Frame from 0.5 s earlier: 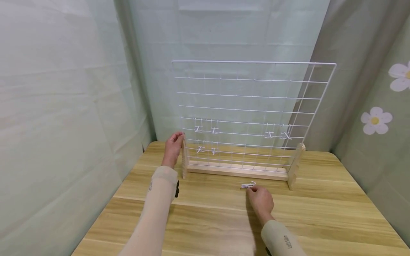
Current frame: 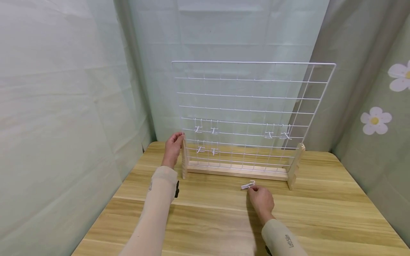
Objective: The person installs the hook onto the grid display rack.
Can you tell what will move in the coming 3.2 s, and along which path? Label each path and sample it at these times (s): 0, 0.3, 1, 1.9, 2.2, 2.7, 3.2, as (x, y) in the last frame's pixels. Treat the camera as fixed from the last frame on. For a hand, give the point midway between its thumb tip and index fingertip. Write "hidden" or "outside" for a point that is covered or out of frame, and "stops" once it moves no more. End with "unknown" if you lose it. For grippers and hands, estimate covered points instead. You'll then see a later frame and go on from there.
small white wire hook: (249, 185) (249, 184) (255, 179) (267, 174) (270, 169) (276, 162) (282, 153)
right hand: (244, 190) (244, 188) (250, 184) (261, 177) (265, 172) (270, 165) (276, 155)

